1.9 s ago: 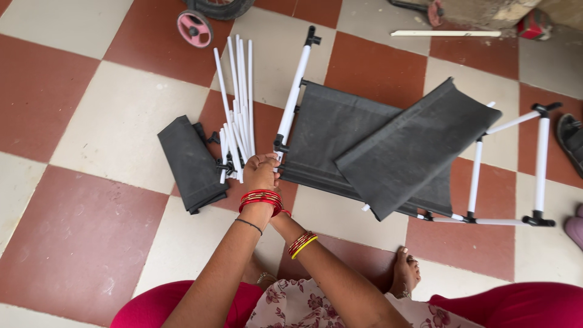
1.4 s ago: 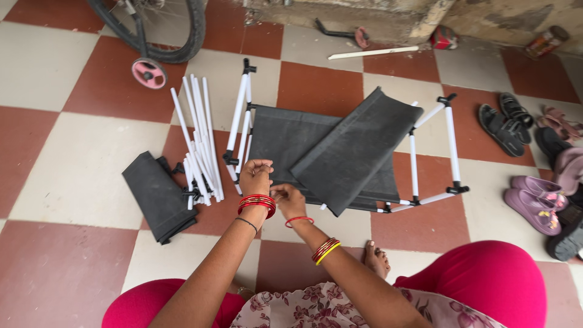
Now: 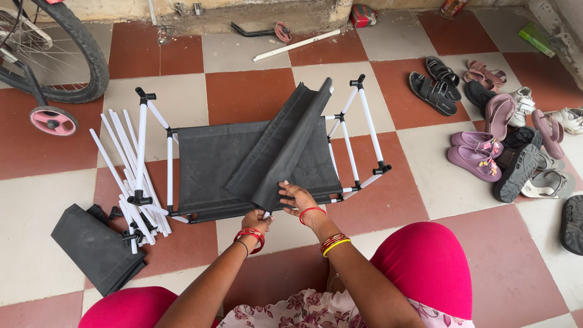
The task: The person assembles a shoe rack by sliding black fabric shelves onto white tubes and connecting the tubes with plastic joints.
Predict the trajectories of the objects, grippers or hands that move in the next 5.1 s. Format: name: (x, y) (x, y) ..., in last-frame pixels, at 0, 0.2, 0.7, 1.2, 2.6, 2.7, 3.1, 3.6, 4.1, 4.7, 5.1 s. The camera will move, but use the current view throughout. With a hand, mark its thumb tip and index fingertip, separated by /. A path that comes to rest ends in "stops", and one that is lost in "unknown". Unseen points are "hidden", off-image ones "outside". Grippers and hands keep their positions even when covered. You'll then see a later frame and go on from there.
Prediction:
black fabric shelf: (284, 146) (284, 147) (281, 149) (280, 161) (289, 154) (289, 153) (308, 139) (305, 146) (310, 140) (304, 144) (302, 146)
long white tube: (296, 150) (296, 152) (293, 143) (286, 150) (252, 177) (251, 178) (215, 191) (206, 207) (177, 210) (158, 225) (148, 237)
left hand: (273, 217)/(267, 214) (269, 213)/(269, 215) (240, 209)/(248, 220) (208, 218)/(217, 230) (211, 211)/(207, 203) (206, 213)/(204, 202) (159, 218)/(163, 214) (212, 215)/(205, 201) (174, 214)/(181, 210) (203, 212)/(200, 198) (193, 215)/(204, 203)
right hand: (286, 181)/(279, 185) (286, 185)/(283, 186) (277, 175)/(280, 175) (268, 163)/(269, 169) (268, 161)/(274, 166) (270, 157)/(276, 163) (286, 147)/(290, 153) (279, 157)/(282, 162) (287, 148)/(290, 154) (280, 156)/(282, 162) (277, 158)/(280, 163)

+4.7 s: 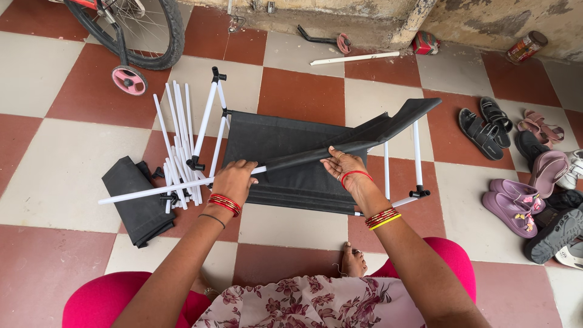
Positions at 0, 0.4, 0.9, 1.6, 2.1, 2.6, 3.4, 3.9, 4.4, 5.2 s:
long white tube: (217, 179) (207, 188) (168, 179) (123, 158) (161, 144) (164, 152) (163, 143) stops
left hand: (254, 180)/(254, 166) (245, 180)/(256, 172) (221, 190)/(231, 168) (207, 171)/(213, 168) (203, 172)/(209, 171) (197, 169)/(183, 158) (198, 189)/(197, 190) (206, 193)/(207, 188) (207, 192)/(207, 189) (209, 188)/(209, 183)
right hand: (330, 147)/(330, 153) (327, 148)/(328, 154) (341, 152)/(343, 156) (325, 172)/(333, 181) (270, 209)/(263, 203) (213, 231)/(211, 232) (196, 197)/(190, 208) (190, 189)/(192, 191) (190, 185)/(193, 186) (212, 204)/(203, 202)

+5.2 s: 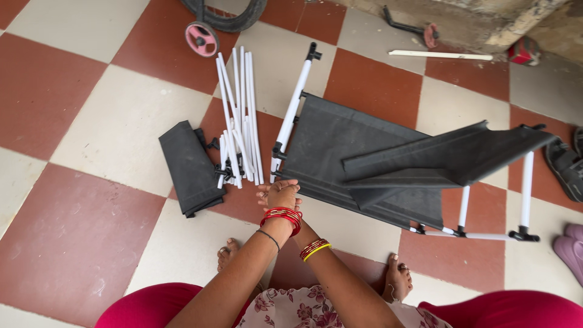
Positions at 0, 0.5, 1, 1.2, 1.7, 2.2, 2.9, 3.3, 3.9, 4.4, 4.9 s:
black fabric shelf: (445, 162) (445, 162) (410, 163) (410, 168) (410, 167) (404, 149) (369, 157) (373, 159) (390, 149) (367, 127) (351, 171)
left hand: (282, 181)/(282, 175) (322, 189)/(322, 184) (360, 185)/(360, 180) (359, 183)/(357, 178) (362, 182)/(360, 177) (350, 164)/(347, 156) (353, 162)/(345, 165) (338, 141)/(336, 157) (351, 139)/(352, 126) (332, 151)/(320, 151) (321, 174)/(313, 179)
right hand: (273, 193)/(262, 188) (345, 189)/(350, 183) (424, 169)/(432, 170) (433, 169)/(437, 168) (431, 161)/(432, 162) (442, 155)/(451, 146) (439, 160)/(433, 143) (463, 148)/(459, 140) (468, 158)/(483, 132) (439, 172)/(436, 168) (408, 190)/(412, 180)

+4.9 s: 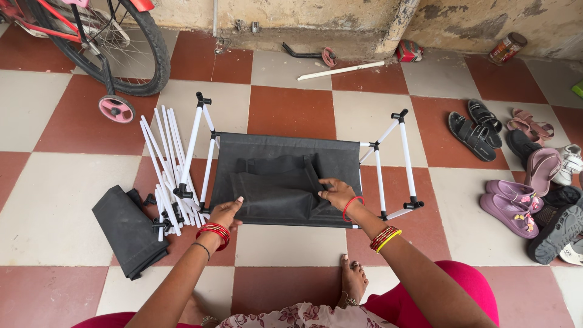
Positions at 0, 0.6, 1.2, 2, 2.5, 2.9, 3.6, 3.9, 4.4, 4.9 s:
black fabric shelf: (278, 189) (283, 189) (279, 171) (286, 168) (281, 167) (295, 172) (291, 180) (294, 160) (289, 164) (295, 172)
left hand: (239, 199)/(237, 206) (255, 196)/(254, 206) (226, 157)/(227, 169) (243, 160)/(235, 136) (243, 162)/(224, 125) (243, 163)/(230, 163) (242, 158)/(223, 143) (261, 163)/(246, 145) (242, 150)/(236, 140) (245, 157)/(242, 135)
right hand: (320, 192)/(326, 181) (317, 197)/(322, 188) (332, 164)/(334, 165) (335, 165)/(334, 158) (340, 180)/(349, 166) (343, 145)/(343, 145) (342, 151)/(344, 149) (330, 155)/(335, 157) (346, 146)/(347, 151) (353, 141)/(353, 144)

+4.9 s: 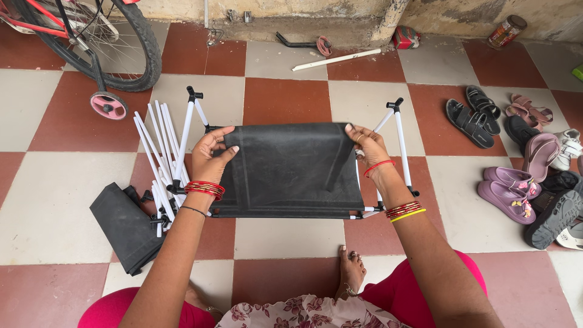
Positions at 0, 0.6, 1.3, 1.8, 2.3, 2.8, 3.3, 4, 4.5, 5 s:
black fabric shelf: (290, 164) (283, 144) (295, 156) (280, 170) (281, 167) (283, 166) (283, 156) (266, 185) (198, 177) (121, 159)
left hand: (239, 150)/(234, 127) (232, 143)/(223, 139) (252, 176)/(242, 166) (233, 157)/(222, 158) (236, 170)/(236, 160) (240, 182)/(234, 160) (229, 167)/(228, 154) (216, 201)/(216, 188) (149, 216)/(138, 199) (99, 206)/(81, 200)
right hand: (347, 130)/(348, 133) (326, 148)/(339, 119) (329, 145)/(355, 106) (330, 149)/(336, 128) (336, 155)/(331, 142) (328, 167)/(328, 142) (332, 154)/(331, 148) (333, 180)/(326, 172) (263, 174)/(252, 159) (180, 171)/(180, 137)

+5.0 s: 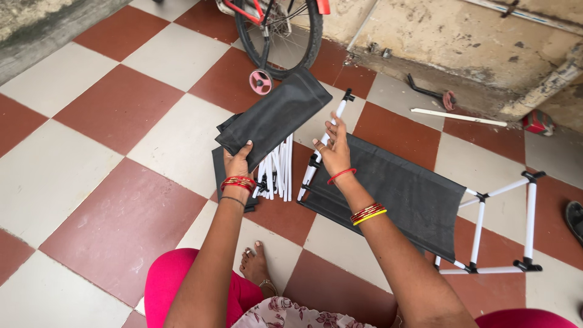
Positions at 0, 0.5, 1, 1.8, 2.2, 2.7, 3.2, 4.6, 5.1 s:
black fabric shelf: (273, 117) (252, 139) (240, 154) (254, 165) stops
shoe rack frame of white tubes with black shelf: (384, 194) (384, 194) (384, 194) (384, 194) (384, 194) (384, 194) (384, 194) (401, 202) (399, 203)
left hand: (252, 142)/(241, 134) (245, 160)/(232, 160) (237, 175)/(236, 179) (259, 191)/(250, 197) (263, 180)/(252, 189) (296, 171)/(296, 173) (312, 173)/(313, 176) (331, 173)/(332, 183) (330, 172)/(332, 184)
right hand: (319, 142)/(332, 116) (308, 160)/(298, 151) (307, 158)/(297, 153) (301, 154)/(293, 151) (300, 157)/(294, 156) (315, 182)/(312, 181) (327, 194)/(324, 191) (328, 192)/(334, 192) (327, 192)/(333, 191)

